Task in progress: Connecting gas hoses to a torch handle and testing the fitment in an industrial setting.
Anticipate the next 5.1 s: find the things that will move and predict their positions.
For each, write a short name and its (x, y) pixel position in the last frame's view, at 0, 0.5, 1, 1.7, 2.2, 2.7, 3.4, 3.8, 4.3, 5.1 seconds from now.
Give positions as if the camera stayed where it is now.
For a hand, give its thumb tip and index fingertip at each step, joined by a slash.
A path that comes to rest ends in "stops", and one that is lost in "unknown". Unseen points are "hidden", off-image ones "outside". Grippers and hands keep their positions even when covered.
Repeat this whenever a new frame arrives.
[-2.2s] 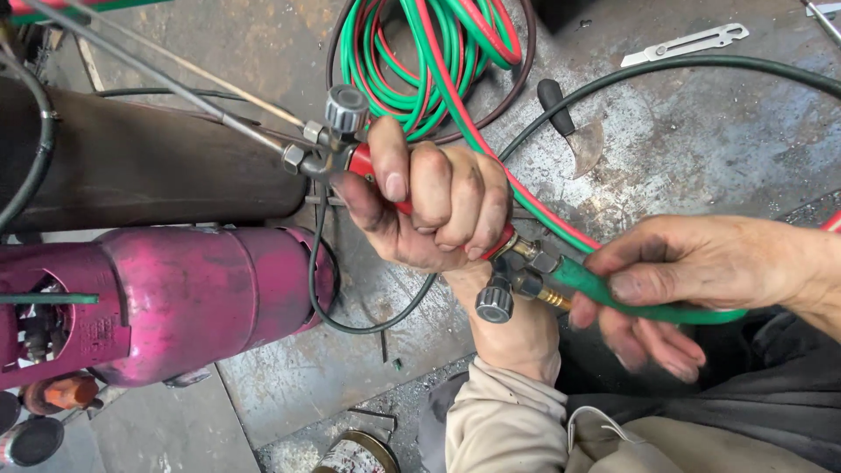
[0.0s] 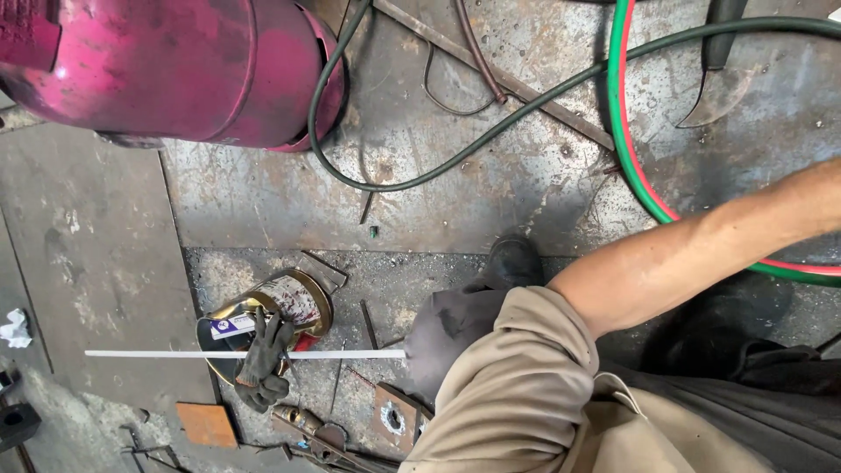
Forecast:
red and green twin gas hose: (633, 177) (658, 120) outside outside outside outside (718, 35) (694, 43) (710, 35) outside

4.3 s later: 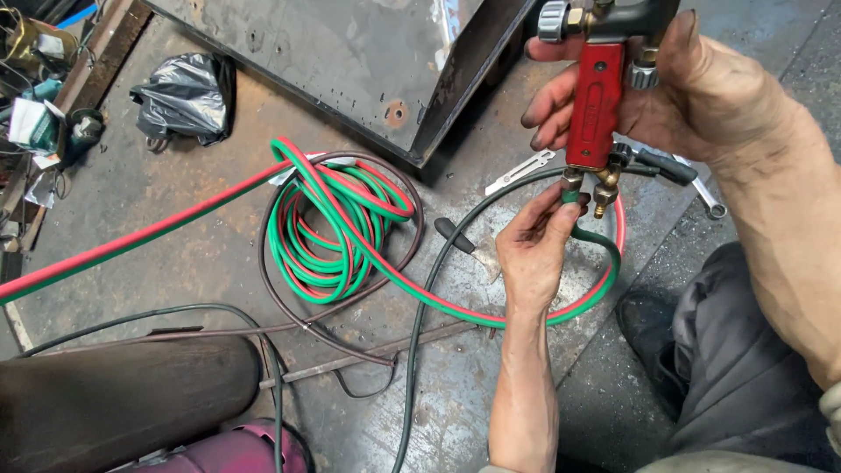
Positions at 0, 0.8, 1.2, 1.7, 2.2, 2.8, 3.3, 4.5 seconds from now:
gas cutting torch with red handle: (599, 85) (708, 174) (741, 192) (693, 170) (470, 241) (345, 296) (318, 315) (342, 271)
red and green twin gas hose: (388, 271) (396, 239) (390, 246) (394, 252) (382, 286) (345, 240) (349, 243) (347, 225)
left hand: (572, 210)/(565, 185) (600, 335)/(641, 346) (632, 302)/(631, 294) (617, 281)/(627, 273) (534, 262)/(505, 200) (320, 290)/(370, 272) (336, 297)/(386, 305) (315, 254)/(370, 231)
right hand: (691, 37)/(544, 51) (750, 140)/(614, 155) (697, 171)/(726, 219) (743, 162)/(638, 223) (484, 213)/(486, 195) (490, 255)/(468, 231) (500, 272)/(499, 253) (501, 253)/(489, 236)

